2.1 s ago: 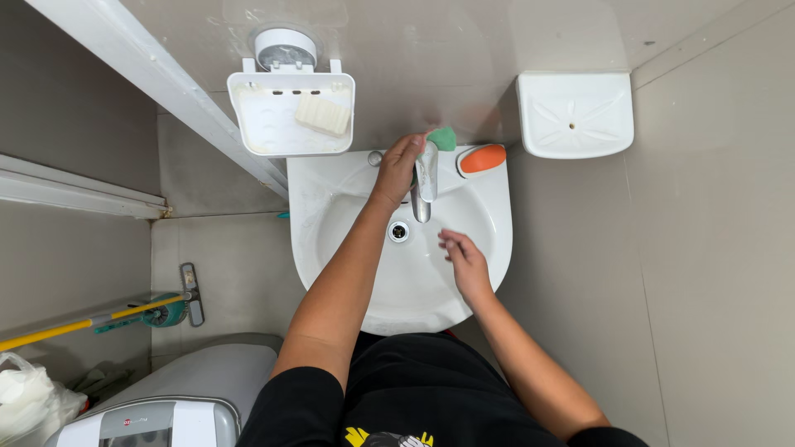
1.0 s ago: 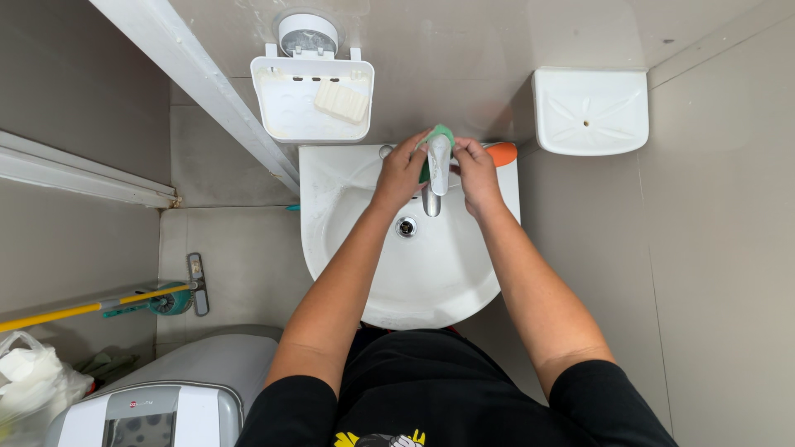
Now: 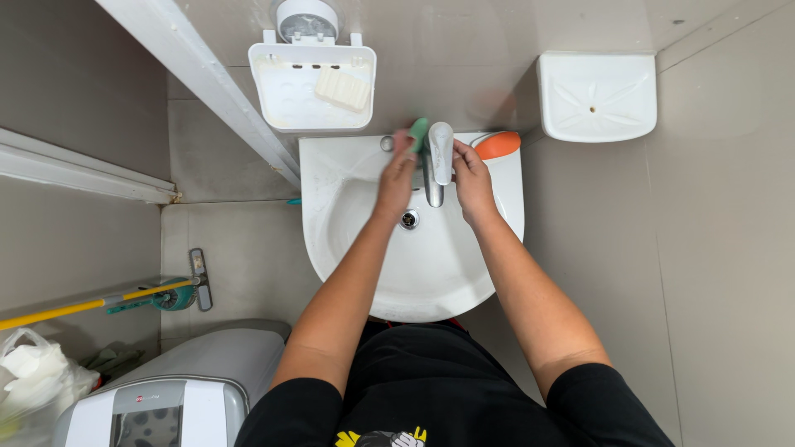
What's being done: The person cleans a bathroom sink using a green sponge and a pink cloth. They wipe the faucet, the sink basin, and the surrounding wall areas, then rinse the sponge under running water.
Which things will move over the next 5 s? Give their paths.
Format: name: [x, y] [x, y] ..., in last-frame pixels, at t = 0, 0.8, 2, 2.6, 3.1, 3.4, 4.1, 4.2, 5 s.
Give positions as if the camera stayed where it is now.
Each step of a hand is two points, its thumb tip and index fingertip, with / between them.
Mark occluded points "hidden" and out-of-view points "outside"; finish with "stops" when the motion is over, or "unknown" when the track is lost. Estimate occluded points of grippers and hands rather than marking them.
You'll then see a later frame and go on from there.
green and pink cleaning cloth: [419, 134] [412, 150] [435, 270] [445, 196] [446, 195] [441, 197] [425, 199] [421, 194] [413, 206]
left hand: [413, 153]/[414, 131] [436, 180]/[432, 159] [437, 235]/[446, 230] [425, 198]/[420, 174] [428, 191]/[426, 169] [426, 193]/[426, 171] [414, 204]/[404, 188] [412, 204]/[404, 190] [403, 199]/[407, 199]
right hand: [455, 153]/[447, 141] [455, 172]/[445, 161] [454, 226]/[437, 219] [448, 199]/[444, 184] [446, 187]/[444, 176] [442, 205]/[441, 191] [451, 183]/[436, 183] [450, 178]/[435, 174] [449, 205]/[437, 206]

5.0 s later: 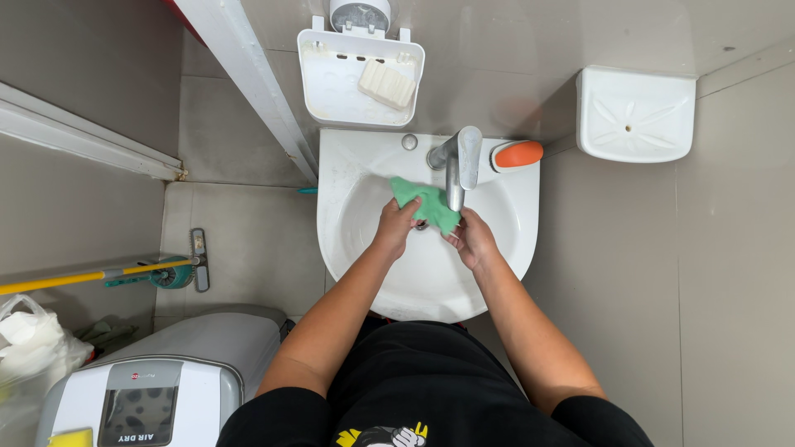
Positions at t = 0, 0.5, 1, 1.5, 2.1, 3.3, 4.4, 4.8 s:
green and pink cleaning cloth: [426, 205] [417, 135] [417, 151] [435, 180] [477, 181] [434, 185] [442, 212] [441, 213]
left hand: [418, 198]/[421, 198] [429, 145]/[432, 140] [421, 171]/[422, 158] [436, 197]/[441, 182] [421, 198]/[410, 180] [428, 204]/[428, 192] stops
right hand: [462, 207]/[450, 207] [470, 213]/[456, 211] [468, 214]/[454, 212] [465, 207]/[458, 203] [488, 173]/[479, 173] [463, 174]/[449, 170] [461, 193]/[447, 185] [460, 199]/[447, 190]

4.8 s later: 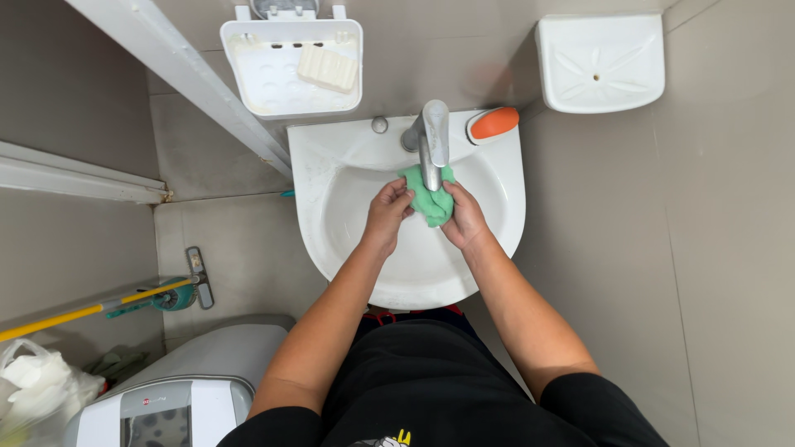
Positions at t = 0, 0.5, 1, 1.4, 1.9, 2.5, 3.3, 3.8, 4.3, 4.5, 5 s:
green and pink cleaning cloth: [430, 199] [433, 201] [474, 214] [509, 206] [530, 189] [516, 203] [420, 220] [400, 206] [474, 165] [476, 126] [472, 130]
orange and white scrub brush: [494, 124] [494, 124] [494, 124] [494, 124] [505, 133] [480, 172] [361, 176] [339, 142] [340, 145] [348, 149] [348, 149]
left hand: [411, 191]/[413, 181] [414, 199]/[416, 193] [455, 215]/[449, 205] [504, 176]/[497, 157] [516, 148]/[518, 112] [501, 186]/[487, 162] [375, 192]/[355, 173] [357, 154]/[330, 136] [359, 154]/[334, 129] [387, 183]/[372, 157] [420, 202]/[416, 185]
right hand: [447, 182]/[433, 175] [452, 184]/[438, 173] [494, 205]/[485, 197] [525, 195]/[518, 189] [548, 170]/[538, 167] [529, 183]/[519, 183] [425, 201]/[419, 200] [410, 191]/[402, 190] [480, 162]/[476, 157] [461, 146]/[460, 128] [457, 161]/[456, 136]

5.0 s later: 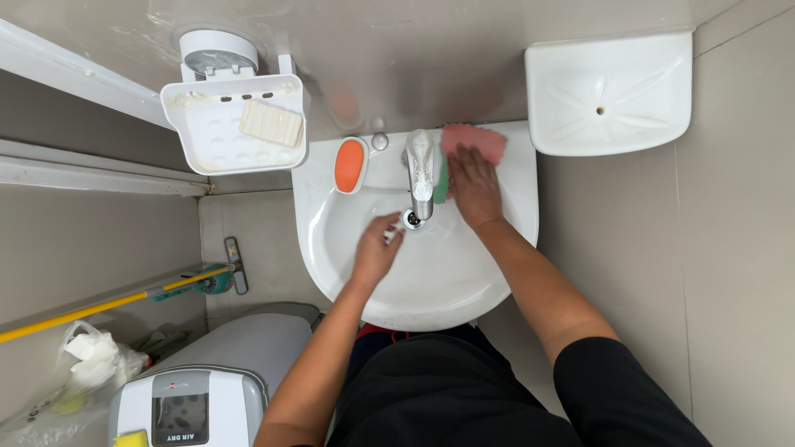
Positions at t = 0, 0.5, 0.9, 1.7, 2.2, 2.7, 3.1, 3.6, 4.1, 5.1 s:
green and pink cleaning cloth: [470, 149] [454, 161] [471, 141] [489, 140] [474, 149] [494, 149] [457, 151] [495, 147] [476, 166] [508, 161]
left hand: [403, 232]/[401, 213] [440, 230]/[437, 218] [438, 241]/[434, 225] [430, 245]/[426, 229] [439, 242]/[438, 225] [442, 243]/[440, 227] [442, 234]/[441, 219] [446, 231]/[444, 216] [448, 239]/[446, 223] [459, 253]/[458, 237]
right hand: [453, 183]/[452, 156] [437, 200]/[432, 174] [445, 167]/[450, 140] [461, 156]/[474, 126] [457, 180]/[462, 150] [473, 172]/[487, 144] [439, 190]/[439, 161] [476, 173]/[483, 150] [461, 197]/[461, 170] [485, 183]/[496, 156]

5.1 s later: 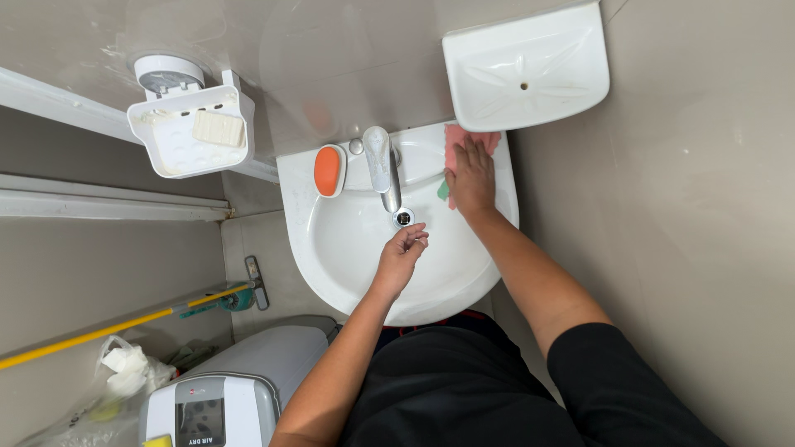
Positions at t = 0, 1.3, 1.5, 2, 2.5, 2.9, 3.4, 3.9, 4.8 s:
green and pink cleaning cloth: [468, 149] [482, 158] [489, 170] [466, 164] [469, 171] [468, 167] [483, 172] [483, 186] [488, 206]
left hand: [424, 241]/[425, 227] [421, 243]/[422, 229] [420, 243]/[420, 228] [422, 244]/[423, 230] [423, 244]/[424, 230] [421, 246]/[422, 231] [427, 247]/[428, 233] [418, 254]/[419, 239] [437, 250]/[439, 236]
right hand: [450, 173]/[456, 146] [462, 176]/[475, 143] [472, 192]/[486, 162] [463, 158]/[483, 126] [472, 162]/[491, 134] [470, 159]/[489, 127] [471, 186]/[491, 151] [476, 206]/[487, 174] [478, 227]/[490, 197]

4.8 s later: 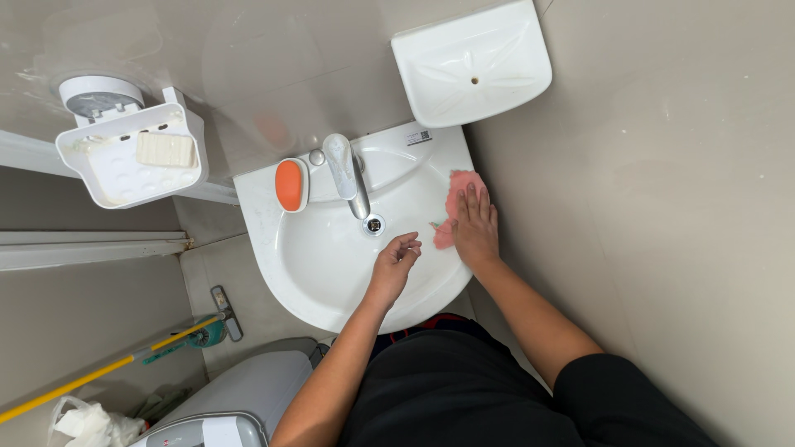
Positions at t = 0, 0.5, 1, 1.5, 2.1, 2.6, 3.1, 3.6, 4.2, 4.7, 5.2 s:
green and pink cleaning cloth: [462, 201] [449, 168] [453, 173] [447, 148] [413, 155] [451, 163] [442, 166] [454, 224] [452, 279] [456, 238] [464, 221]
left hand: [417, 251]/[417, 237] [410, 254]/[409, 240] [406, 260]/[405, 246] [406, 264]/[405, 249] [396, 268]/[396, 253] [398, 267]/[398, 252] [406, 275]/[406, 260] [405, 308]/[407, 290] [411, 316]/[414, 299] [431, 287]/[431, 271] [432, 277]/[432, 261]
right hand: [455, 223]/[463, 191] [438, 184]/[454, 142] [443, 194]/[454, 158] [429, 170]/[436, 136] [406, 186]/[401, 152] [436, 185]/[447, 156] [437, 175]/[449, 139] [454, 237]/[463, 206] [453, 292]/[464, 262] [453, 235]/[467, 206] [474, 203]/[485, 182]

